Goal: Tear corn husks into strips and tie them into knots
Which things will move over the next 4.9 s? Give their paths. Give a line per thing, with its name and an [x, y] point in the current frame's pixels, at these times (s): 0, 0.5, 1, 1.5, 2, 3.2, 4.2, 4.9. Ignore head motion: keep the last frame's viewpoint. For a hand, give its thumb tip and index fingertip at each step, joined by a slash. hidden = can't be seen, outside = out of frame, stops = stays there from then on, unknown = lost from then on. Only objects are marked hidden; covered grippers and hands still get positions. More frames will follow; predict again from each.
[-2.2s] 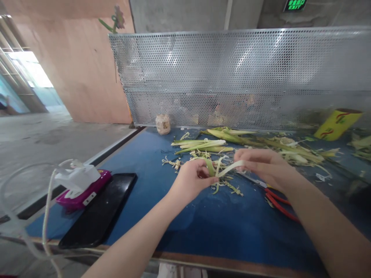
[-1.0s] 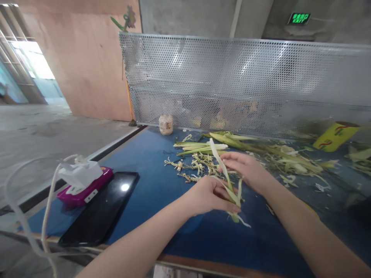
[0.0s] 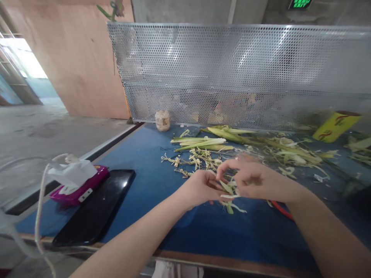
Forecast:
pale green corn husk strip: [228, 193] [226, 189] [226, 186] [222, 182] [220, 182] [220, 180] [210, 162] [211, 167]
left hand: [238, 200]/[231, 192] [230, 195]/[225, 185] [227, 190]/[225, 182] [226, 187]/[223, 181] [221, 189]/[221, 182] [218, 180]/[218, 175] [212, 159]/[206, 159] [210, 157]/[204, 150]
right hand: [233, 191]/[252, 200] [228, 190]/[244, 202] [230, 181]/[242, 194] [227, 186]/[240, 197] [223, 188]/[235, 196] [221, 175]/[208, 162] [217, 175]/[222, 178] [218, 180]/[224, 191]

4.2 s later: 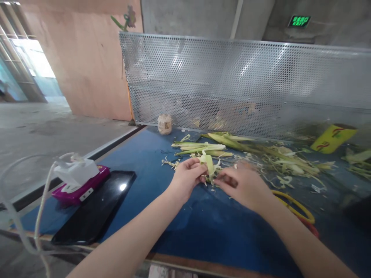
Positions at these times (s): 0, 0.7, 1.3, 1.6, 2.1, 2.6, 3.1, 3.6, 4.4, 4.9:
pale green corn husk strip: [210, 167] [211, 172] [219, 174] [219, 176] [216, 173] [221, 178] [223, 179] [221, 173] [228, 167] [223, 170]
left hand: [212, 165]/[206, 164] [211, 163]/[205, 156] [220, 172]/[215, 163] [223, 173]/[217, 163] [221, 172]/[216, 160] [230, 184]/[209, 154] [230, 181]/[216, 158] [210, 161]/[210, 153] [206, 152]/[197, 147] [228, 180]/[201, 155]
right hand: [216, 181]/[221, 183] [218, 186]/[223, 197] [218, 178]/[221, 194] [217, 178]/[219, 194] [224, 171]/[228, 187] [221, 172]/[222, 173] [229, 160]/[233, 166] [215, 178]/[209, 168] [229, 162]/[223, 159] [223, 168]/[219, 158]

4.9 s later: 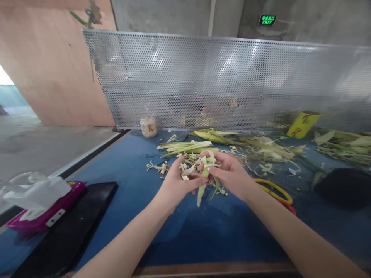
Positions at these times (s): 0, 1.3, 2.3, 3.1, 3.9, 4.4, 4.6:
pale green corn husk strip: [205, 168] [206, 169] [212, 173] [205, 174] [206, 175] [203, 176] [202, 176]
left hand: [210, 178]/[185, 156] [198, 177]/[198, 145] [197, 169]/[183, 141] [203, 177]/[180, 147] [209, 174]/[181, 143] [210, 175]/[189, 146] [210, 176]/[191, 147]
right hand: [205, 167]/[200, 157] [205, 162]/[203, 159] [206, 166]/[206, 165] [204, 168]/[202, 171] [207, 168]/[210, 169] [205, 168]/[205, 170] [204, 169]/[206, 170]

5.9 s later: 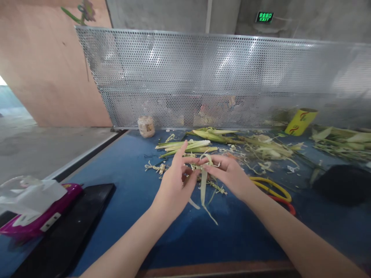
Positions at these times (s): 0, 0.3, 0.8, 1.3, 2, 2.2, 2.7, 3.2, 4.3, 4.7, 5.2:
pale green corn husk strip: [203, 173] [203, 174] [203, 176] [202, 181] [200, 177] [198, 175] [196, 173] [197, 171] [202, 174] [204, 176] [207, 180]
left hand: [197, 171]/[186, 142] [195, 170]/[183, 146] [205, 182]/[189, 150] [210, 187]/[191, 153] [203, 175]/[186, 143] [200, 175]/[188, 144] [199, 171]/[187, 145] [199, 169]/[185, 145] [201, 174]/[174, 137] [201, 172]/[178, 143] [197, 177]/[191, 157]
right hand: [202, 166]/[199, 165] [200, 171]/[200, 169] [201, 172]/[195, 170] [198, 177]/[194, 175] [202, 167]/[200, 163] [201, 168]/[201, 166] [206, 164]/[207, 167] [207, 164]/[208, 167] [201, 169]/[202, 174] [203, 171]/[204, 175] [205, 174]/[202, 180]

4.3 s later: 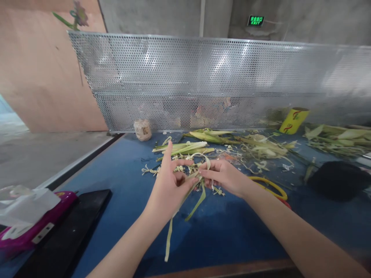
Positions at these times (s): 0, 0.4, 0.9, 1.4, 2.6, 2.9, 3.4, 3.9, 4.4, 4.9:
pale green corn husk strip: [198, 176] [200, 178] [204, 182] [199, 189] [196, 182] [199, 184] [202, 181] [203, 186] [192, 174] [194, 174]
left hand: [197, 176]/[169, 140] [197, 174]/[174, 146] [193, 180]/[187, 159] [202, 194]/[190, 157] [201, 183]/[190, 150] [203, 185]/[182, 146] [204, 181]/[186, 147] [211, 192]/[192, 152] [192, 167]/[177, 149] [197, 172]/[178, 148]
right hand: [197, 171]/[199, 176] [199, 173]/[200, 177] [201, 177]/[199, 182] [197, 189]/[200, 188] [204, 176]/[201, 173] [197, 178]/[200, 174] [200, 176]/[209, 175] [197, 172]/[205, 174] [195, 181]/[198, 175] [197, 180]/[198, 183]

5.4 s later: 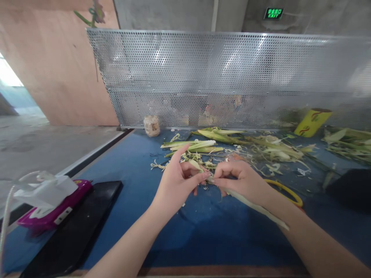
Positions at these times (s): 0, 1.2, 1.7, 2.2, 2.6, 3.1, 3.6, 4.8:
pale green corn husk strip: [210, 178] [208, 175] [211, 169] [213, 169] [214, 168] [216, 169] [212, 172] [215, 186]
left hand: [212, 172]/[189, 145] [205, 162]/[182, 139] [206, 164]/[179, 136] [208, 164]/[170, 136] [205, 161]/[173, 136] [205, 162]/[177, 137] [218, 171]/[182, 139] [216, 180]/[199, 151]
right hand: [211, 180]/[219, 188] [206, 171]/[197, 171] [210, 163]/[204, 167] [214, 159]/[210, 166] [218, 158]/[216, 166] [221, 156]/[222, 165] [214, 162]/[212, 158] [212, 174]/[215, 182]

